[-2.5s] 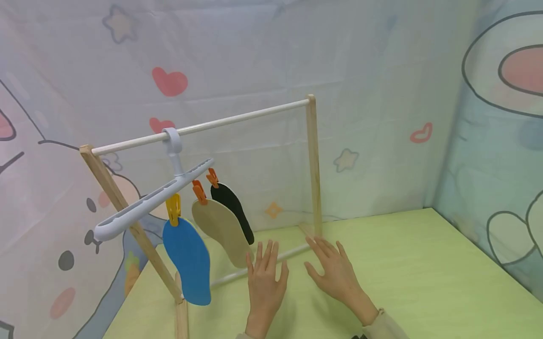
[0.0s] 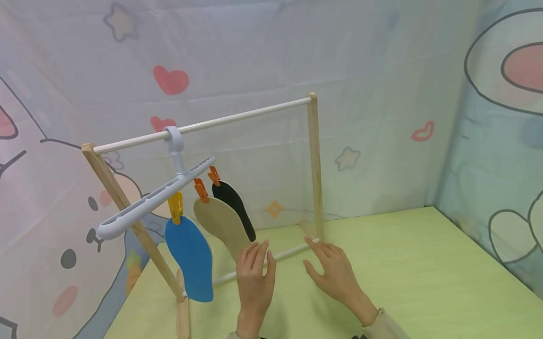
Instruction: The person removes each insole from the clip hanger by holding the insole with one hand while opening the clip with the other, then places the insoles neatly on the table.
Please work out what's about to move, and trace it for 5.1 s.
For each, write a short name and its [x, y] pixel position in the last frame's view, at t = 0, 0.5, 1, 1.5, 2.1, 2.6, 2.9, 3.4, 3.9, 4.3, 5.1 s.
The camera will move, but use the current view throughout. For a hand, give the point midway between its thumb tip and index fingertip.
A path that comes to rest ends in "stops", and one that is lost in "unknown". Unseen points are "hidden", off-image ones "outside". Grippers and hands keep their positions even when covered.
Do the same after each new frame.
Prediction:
left hand: [268, 241] [266, 240] [261, 239] [258, 239] [253, 240] [244, 239] [237, 239] [229, 239] [221, 235] [214, 236] [203, 233]
right hand: [301, 246] [301, 246] [302, 246] [300, 248] [298, 248] [298, 249] [297, 248] [296, 250] [295, 253] [293, 257] [287, 263]

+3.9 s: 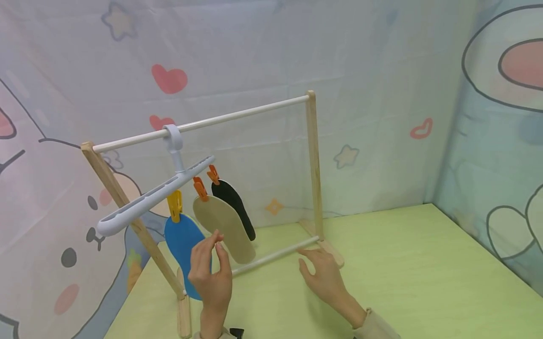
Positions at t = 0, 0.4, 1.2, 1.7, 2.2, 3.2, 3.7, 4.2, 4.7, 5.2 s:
left hand: [220, 233] [214, 234] [203, 231] [193, 230] [190, 230] [180, 227] [179, 224] [178, 222] [178, 220] [174, 216]
right hand: [294, 251] [292, 254] [286, 261] [281, 264] [279, 266] [277, 268] [273, 270] [267, 270] [260, 272] [255, 272]

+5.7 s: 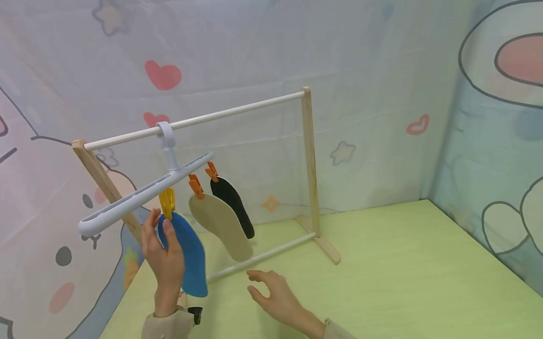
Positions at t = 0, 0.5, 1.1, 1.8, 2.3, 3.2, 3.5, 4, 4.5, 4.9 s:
left hand: [167, 212] [168, 209] [169, 208] [169, 203] [170, 202] [173, 200] [175, 201] [177, 201] stops
right hand: [247, 273] [245, 275] [237, 275] [228, 272] [221, 269] [214, 263] stops

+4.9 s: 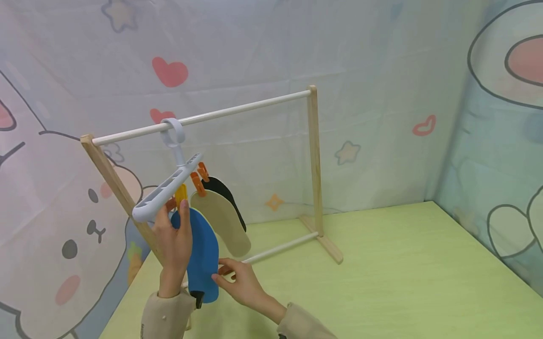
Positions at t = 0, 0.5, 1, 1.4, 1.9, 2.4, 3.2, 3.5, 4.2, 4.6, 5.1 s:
right hand: [215, 262] [216, 270] [216, 270] [217, 269] [217, 270] [218, 269] [220, 269] [219, 269] [222, 271] [224, 271] [229, 268]

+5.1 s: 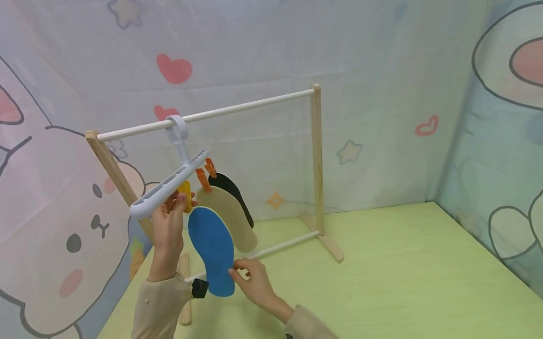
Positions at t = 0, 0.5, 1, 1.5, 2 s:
blue insole: [214, 250] [218, 248] [223, 246] [225, 247] [228, 246]

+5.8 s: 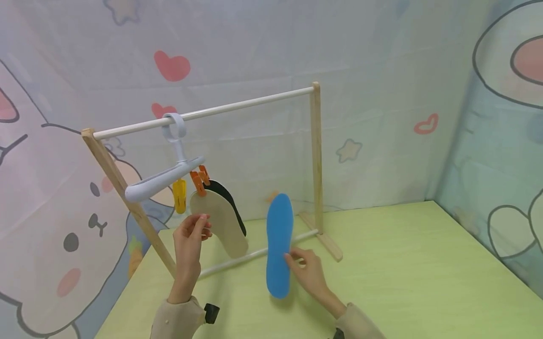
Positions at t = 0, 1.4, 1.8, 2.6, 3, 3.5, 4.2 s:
blue insole: [279, 246] [305, 252] [312, 256] [323, 260] [331, 260] [338, 261] [349, 264]
left hand: [209, 213] [210, 218] [211, 219] [210, 220] stops
right hand: [282, 251] [306, 255] [312, 257] [324, 257] [332, 257] [339, 258] [348, 260]

